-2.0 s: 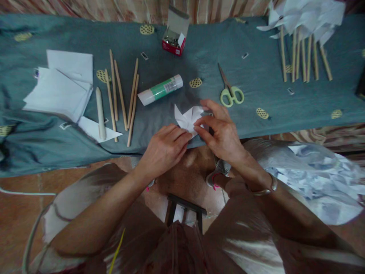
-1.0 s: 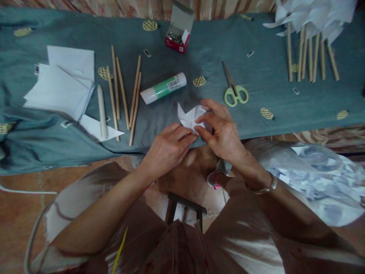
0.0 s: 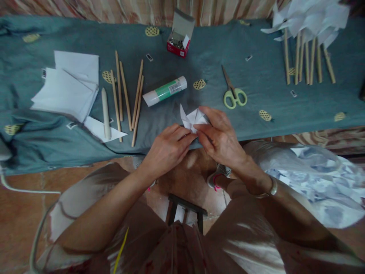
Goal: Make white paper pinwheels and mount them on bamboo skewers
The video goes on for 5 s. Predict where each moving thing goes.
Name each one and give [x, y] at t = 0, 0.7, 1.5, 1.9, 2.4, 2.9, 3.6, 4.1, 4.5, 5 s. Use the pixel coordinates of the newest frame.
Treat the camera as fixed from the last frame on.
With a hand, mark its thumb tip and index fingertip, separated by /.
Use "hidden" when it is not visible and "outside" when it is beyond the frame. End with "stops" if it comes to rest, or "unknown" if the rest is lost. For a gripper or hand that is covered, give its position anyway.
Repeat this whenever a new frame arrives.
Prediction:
white paper pinwheel: [193, 121] [192, 120] [187, 116] [188, 116] [187, 116] [187, 114] [192, 117] [192, 118] [190, 114] [180, 98]
left hand: [192, 143]/[195, 138] [182, 122]/[180, 115] [183, 107]/[189, 109] [194, 121]/[188, 111] [194, 121]/[185, 109] [190, 120]/[182, 104] [195, 123]/[186, 108] [196, 122]/[187, 108] [193, 120]/[183, 103] [183, 99]/[172, 90]
right hand: [199, 134]/[190, 130] [199, 131]/[190, 130] [188, 139]/[187, 120] [189, 141]/[184, 122] [191, 138]/[185, 120] [200, 116]/[204, 101] [194, 120]/[199, 101] [193, 120]/[201, 103] [188, 116]/[196, 105] [211, 74]/[203, 80]

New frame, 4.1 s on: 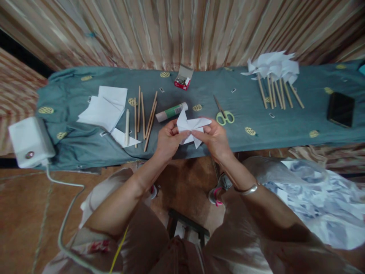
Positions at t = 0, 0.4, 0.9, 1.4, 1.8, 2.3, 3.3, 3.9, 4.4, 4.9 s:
white paper pinwheel: [191, 130] [190, 127] [183, 116] [176, 113] [168, 114] [162, 113] [160, 105] [169, 106] [177, 112] [188, 118]
small metal thumbtack: hidden hidden hidden hidden hidden hidden hidden hidden [201, 119] [190, 123]
left hand: [193, 132]/[187, 123] [192, 131]/[185, 120] [185, 117]/[178, 111] [176, 114]/[170, 109] [168, 115]/[163, 109] [161, 112]/[159, 108] [160, 107]/[153, 105] [170, 109]/[163, 104] [177, 114]/[170, 106] [190, 121]/[183, 111]
right hand: [192, 131]/[198, 120] [188, 128]/[194, 121] [203, 103]/[199, 105] [184, 75]/[180, 77] [180, 81]/[179, 84] [176, 82]/[177, 83] [190, 126]/[186, 125] [190, 127]/[187, 129] [201, 121]/[200, 120] [192, 125]/[190, 125]

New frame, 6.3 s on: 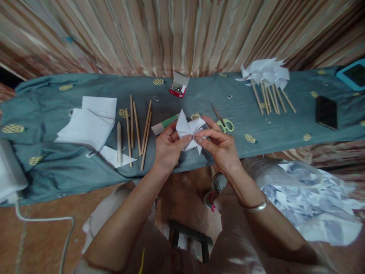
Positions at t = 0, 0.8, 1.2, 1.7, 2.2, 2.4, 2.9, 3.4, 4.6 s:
left hand: [195, 136]/[186, 124] [198, 137]/[186, 121] [199, 138]/[185, 121] [199, 138]/[190, 127] [201, 138]/[194, 132] [201, 138]/[193, 134] [199, 139]/[193, 139] [198, 141]/[193, 137] [196, 142]/[191, 137]
right hand: [195, 139]/[196, 136] [195, 139]/[197, 137] [195, 138]/[199, 134] [197, 137]/[206, 118] [198, 138]/[206, 119] [197, 137]/[205, 120] [197, 139]/[205, 121] [196, 139]/[202, 122] [196, 140]/[202, 125]

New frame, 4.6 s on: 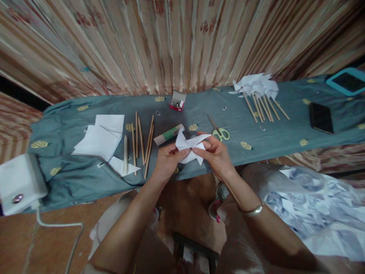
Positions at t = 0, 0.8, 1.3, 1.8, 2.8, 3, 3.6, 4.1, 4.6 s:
white paper pinwheel: [191, 147] [191, 147] [192, 146] [201, 145] [214, 146] [216, 151] [196, 178] [190, 174] [185, 167]
bamboo skewer: [149, 139] [149, 139] [149, 139] [149, 138] [162, 136] [188, 169] [185, 183] stops
small metal thumbtack: [191, 149] [191, 150] [192, 148] [202, 147] [215, 147] [217, 153] [198, 180] [191, 174] hidden
left hand: [193, 151]/[189, 146] [194, 151]/[191, 148] [190, 147]/[186, 149] [148, 137]/[149, 133] [164, 144]/[161, 138] [190, 174]/[185, 170] [186, 184]/[187, 185] stops
right hand: [192, 149]/[198, 136] [191, 149]/[195, 139] [193, 148]/[196, 139] [203, 148]/[205, 138] [217, 148]/[218, 137] [218, 155]/[219, 143] [199, 180]/[196, 171] [193, 174]/[191, 166] [192, 171]/[186, 161]

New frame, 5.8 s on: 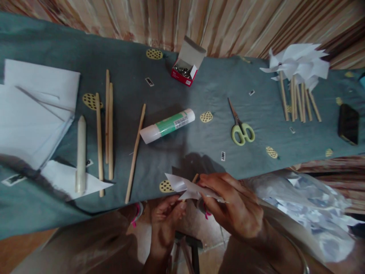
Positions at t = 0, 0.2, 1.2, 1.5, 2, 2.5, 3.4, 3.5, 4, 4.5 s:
white paper pinwheel: [193, 190] [193, 189] [193, 173] [192, 171] [191, 169] [190, 168] [194, 173] [194, 173] [198, 166] [240, 114]
bamboo skewer: [184, 197] [183, 197] [185, 209] [189, 223] [189, 226] [192, 225] [189, 227] [190, 228] [190, 233] [210, 181]
small metal thumbtack: hidden hidden [193, 174] [192, 173] [191, 169] [191, 168] [194, 173] [194, 173] [198, 166] [240, 114]
left hand: [185, 202]/[181, 199] [185, 201]/[181, 198] [190, 209]/[185, 204] [198, 221]/[189, 205] [200, 220]/[189, 209] [202, 219]/[192, 210] [201, 221]/[188, 211] [201, 220]/[189, 212] [208, 227]/[191, 211] [231, 179]/[212, 166]
right hand: [204, 197]/[203, 177] [204, 197]/[201, 179] [197, 178]/[196, 164] [193, 176]/[193, 161] [188, 169]/[189, 160] [190, 165]/[192, 159] [188, 172]/[196, 164] [189, 173]/[197, 163] [213, 141]/[207, 147] [268, 117]/[239, 128]

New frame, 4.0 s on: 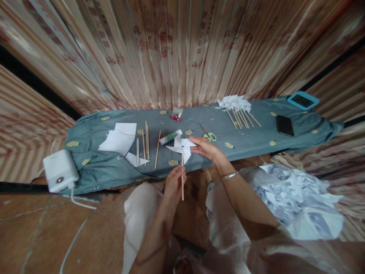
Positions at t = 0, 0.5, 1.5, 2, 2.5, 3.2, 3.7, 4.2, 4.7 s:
white paper pinwheel: [182, 147] [189, 126] [187, 124] [193, 121] [192, 120] [194, 121] [197, 122] [195, 121] [193, 120]
bamboo skewer: [182, 174] [186, 149] [184, 147] [188, 143] stops
small metal thumbtack: [182, 147] [189, 126] [187, 124] [193, 121] [192, 120] [194, 121] [197, 122] [195, 121] [193, 120]
left hand: [188, 167]/[183, 167] [191, 145]/[187, 145] [189, 143]/[186, 143] [192, 146]/[189, 145] [190, 144]/[187, 144] stops
right hand: [188, 138]/[186, 141] [205, 126]/[199, 132] [187, 139]/[188, 134] [192, 134]/[192, 132] [198, 128]/[199, 132] [211, 121]/[209, 129] [208, 122]/[208, 129] [205, 125]/[205, 131] [198, 128]/[198, 133]

